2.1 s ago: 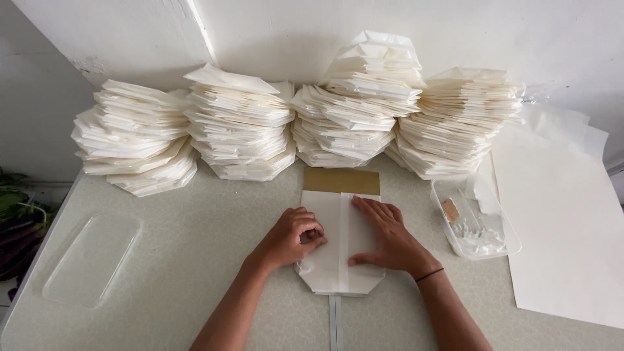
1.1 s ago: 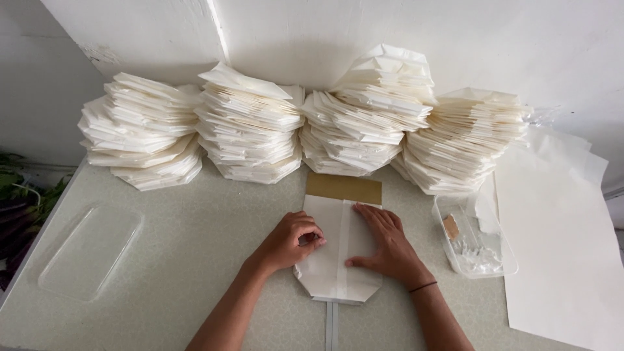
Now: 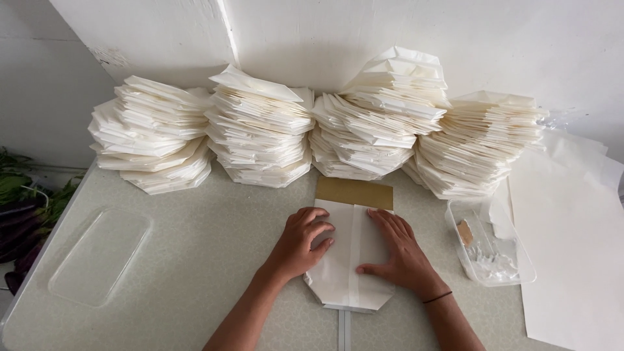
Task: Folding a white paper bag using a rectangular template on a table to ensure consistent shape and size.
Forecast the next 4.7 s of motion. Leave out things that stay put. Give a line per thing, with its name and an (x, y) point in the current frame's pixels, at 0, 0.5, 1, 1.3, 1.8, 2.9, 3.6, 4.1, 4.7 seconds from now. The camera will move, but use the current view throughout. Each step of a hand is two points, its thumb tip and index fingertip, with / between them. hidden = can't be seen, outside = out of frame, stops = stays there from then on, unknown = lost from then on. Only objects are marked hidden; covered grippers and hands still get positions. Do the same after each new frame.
white paper bag: (349, 255) (350, 253) (346, 260) (346, 267) (335, 215) (348, 207) (347, 211) stops
brown cardboard template: (354, 194) (355, 192) (343, 195) (322, 199) (282, 180) (285, 204) (283, 211) stops
left hand: (332, 240)/(331, 231) (331, 236)/(323, 208) (325, 223)/(308, 192) (304, 205)/(296, 189) (263, 195)/(258, 196) (286, 195)/(286, 194) (291, 192)/(278, 200) (290, 190)/(277, 203) (286, 189)/(281, 198)
right hand: (356, 272)/(369, 212) (353, 257)/(392, 210) (379, 248)/(403, 211) (380, 246)/(394, 209) (378, 244)/(389, 214) (397, 209)/(411, 186) (396, 211)/(409, 187) (398, 210)/(409, 190) (399, 211)/(414, 190)

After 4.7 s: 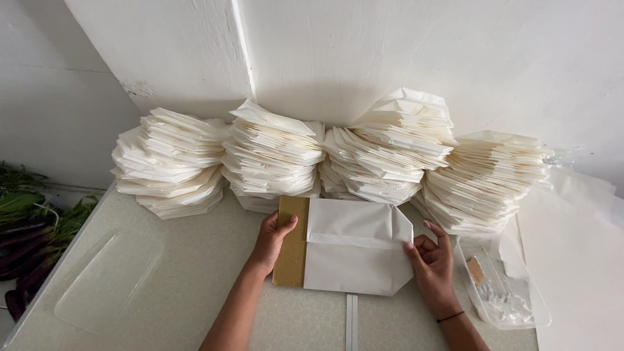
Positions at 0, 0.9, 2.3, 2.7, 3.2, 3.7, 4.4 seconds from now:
white paper bag: (357, 247) (359, 247) (464, 225) (382, 230) (377, 213) (396, 220) (384, 247)
brown cardboard template: (292, 242) (296, 244) (331, 276) (388, 337) (379, 320) stops
left hand: (296, 218)/(291, 226) (295, 217)/(287, 228) (294, 225)/(295, 213) (362, 286)/(355, 242) (349, 252)/(347, 260) (350, 253)/(341, 263) (358, 273)/(356, 275)
right hand: (408, 245)/(423, 223) (413, 245)/(429, 230) (520, 244)/(527, 232) (422, 253)/(432, 231) (395, 261)/(408, 240) (389, 262)/(406, 240) (380, 283)/(423, 301)

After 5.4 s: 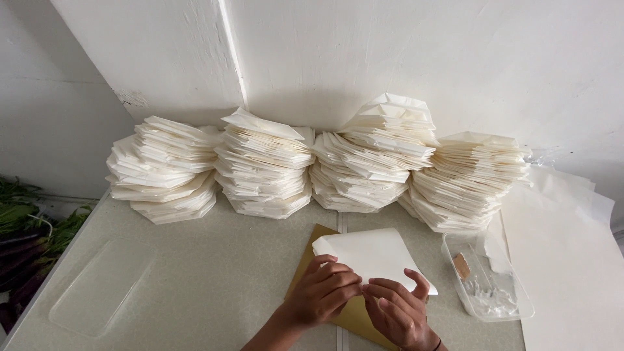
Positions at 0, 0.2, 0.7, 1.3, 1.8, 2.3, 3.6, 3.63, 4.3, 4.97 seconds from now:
white paper bag: (372, 259) (373, 258) (364, 256) (339, 245) (350, 257) (370, 221) (373, 252) stops
left hand: (355, 285)/(359, 289) (357, 285)/(359, 289) (343, 279)/(348, 288) (294, 257)/(300, 259) (299, 257)/(301, 255) (317, 245)/(298, 215) (355, 281)/(350, 277) (355, 280)/(350, 277) (355, 281)/(352, 283) (351, 275)/(350, 279)
right hand: (366, 289)/(380, 300) (366, 291)/(377, 303) (369, 287)/(379, 296) (401, 261)/(417, 266) (391, 265)/(449, 274) (409, 253)/(436, 229) (362, 279)/(370, 275) (362, 279)/(370, 276) (363, 284)/(369, 290) (360, 283)/(376, 281)

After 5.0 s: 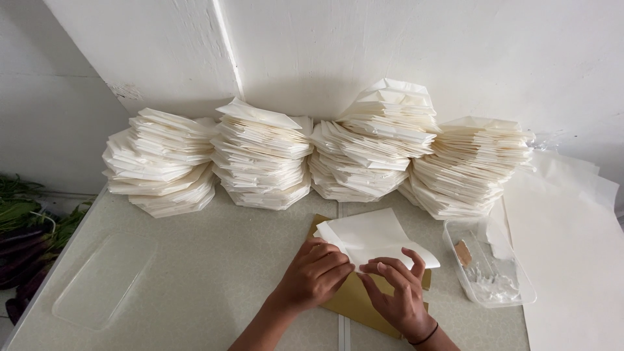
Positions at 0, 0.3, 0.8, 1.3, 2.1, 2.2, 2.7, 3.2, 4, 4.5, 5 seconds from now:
white paper bag: (372, 239) (373, 241) (362, 236) (353, 236) (334, 227) (352, 243) (359, 244) (355, 242) (350, 237) stops
left hand: (351, 263)/(350, 267) (349, 263)/(348, 268) (355, 273)/(352, 269) (336, 260)/(341, 268) (325, 268)/(333, 262) (361, 282)/(368, 281) (342, 261)/(335, 262) (353, 268)/(353, 271) (347, 264)/(345, 266) (353, 268)/(350, 277) (360, 271)/(352, 276)
right hand: (360, 271)/(376, 268) (362, 272)/(373, 275) (364, 271)/(377, 271) (370, 261)/(387, 256) (382, 261)/(409, 254) (366, 273)/(382, 271) (381, 263)/(400, 254) (369, 277)/(387, 275) (371, 273)/(383, 269) (363, 275)/(367, 272) (364, 275)/(369, 275)

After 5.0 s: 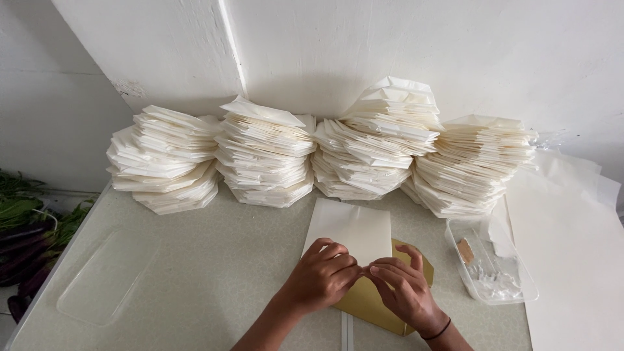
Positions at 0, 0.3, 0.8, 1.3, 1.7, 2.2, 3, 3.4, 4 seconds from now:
white paper bag: (351, 233) (355, 234) (361, 231) (364, 241) (367, 254) (362, 259) (330, 243) (330, 241) (344, 237)
left hand: (363, 267)/(355, 272) (349, 258)/(354, 265) (331, 245)/(333, 248) (340, 261)/(336, 251) (363, 280)/(358, 280) (375, 308)/(375, 310) (366, 271)/(370, 276) (367, 270)/(361, 274) (343, 254)/(344, 257)
right hand: (367, 271)/(372, 271) (380, 268)/(383, 276) (392, 259)/(409, 271) (413, 258)/(437, 263) (389, 278)/(402, 289) (391, 318)/(404, 314) (379, 275)/(383, 281) (382, 270)/(384, 278) (395, 257)/(405, 268)

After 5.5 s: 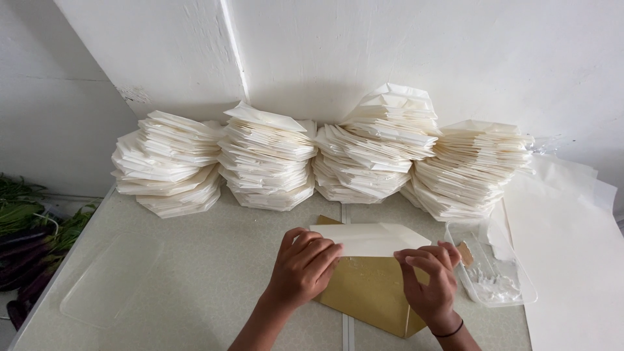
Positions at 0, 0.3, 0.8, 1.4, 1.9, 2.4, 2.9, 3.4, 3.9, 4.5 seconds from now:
white paper bag: (367, 240) (372, 246) (361, 247) (369, 244) (376, 249) (386, 244) (373, 251) (370, 247) (365, 244) (364, 244)
left hand: (337, 250)/(340, 249) (330, 253)/(335, 248) (337, 250)/(337, 257) (337, 249)/(332, 240) (335, 252)/(328, 229) (333, 248)/(333, 248) (340, 254)/(345, 261) (344, 254)/(346, 264) (350, 258)/(349, 268) (349, 260)/(349, 264)
right hand: (400, 254)/(407, 263) (412, 254)/(430, 256) (402, 262)/(416, 253) (406, 256)/(414, 249) (403, 254)/(424, 242) (413, 247)/(436, 227) (380, 282)/(405, 270) (393, 265)/(393, 267) (371, 270)/(370, 274) (371, 266)/(375, 270)

